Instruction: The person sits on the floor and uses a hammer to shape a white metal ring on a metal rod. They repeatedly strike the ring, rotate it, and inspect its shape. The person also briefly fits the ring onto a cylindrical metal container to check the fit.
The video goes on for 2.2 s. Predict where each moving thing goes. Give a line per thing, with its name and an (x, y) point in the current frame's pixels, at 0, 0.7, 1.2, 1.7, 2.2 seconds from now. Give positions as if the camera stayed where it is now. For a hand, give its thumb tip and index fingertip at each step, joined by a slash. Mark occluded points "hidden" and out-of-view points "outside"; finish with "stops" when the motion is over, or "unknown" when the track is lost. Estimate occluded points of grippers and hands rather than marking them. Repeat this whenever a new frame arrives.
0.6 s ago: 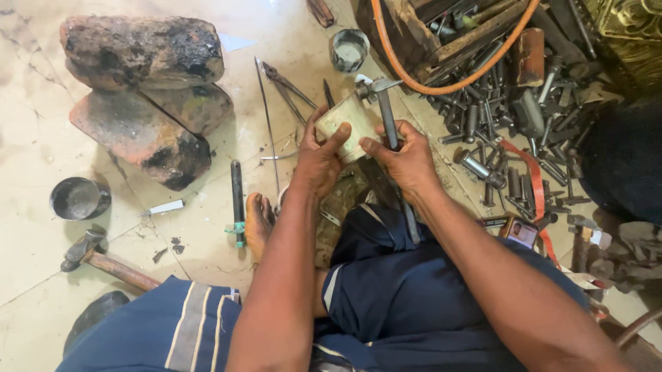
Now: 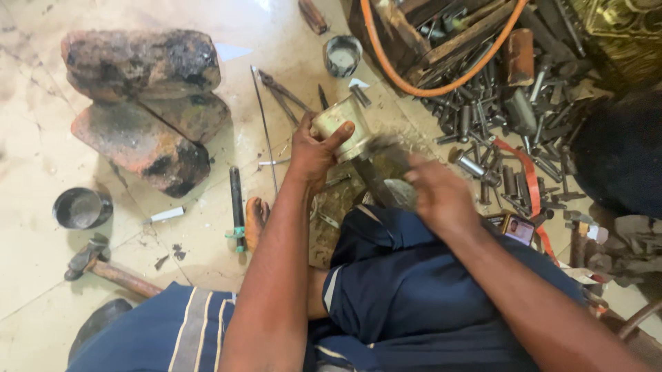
cream cylindrical metal container: (343, 126) (343, 124) (347, 116) (351, 112) (345, 123)
left hand: (351, 125)/(333, 116) (362, 122)/(327, 107) (368, 119)/(327, 101) (375, 112)/(336, 92) (350, 111)/(331, 93)
right hand: (416, 171)/(415, 150) (410, 174)/(407, 154) (408, 176)/(404, 155) (419, 172)/(414, 150) (403, 177)/(404, 157)

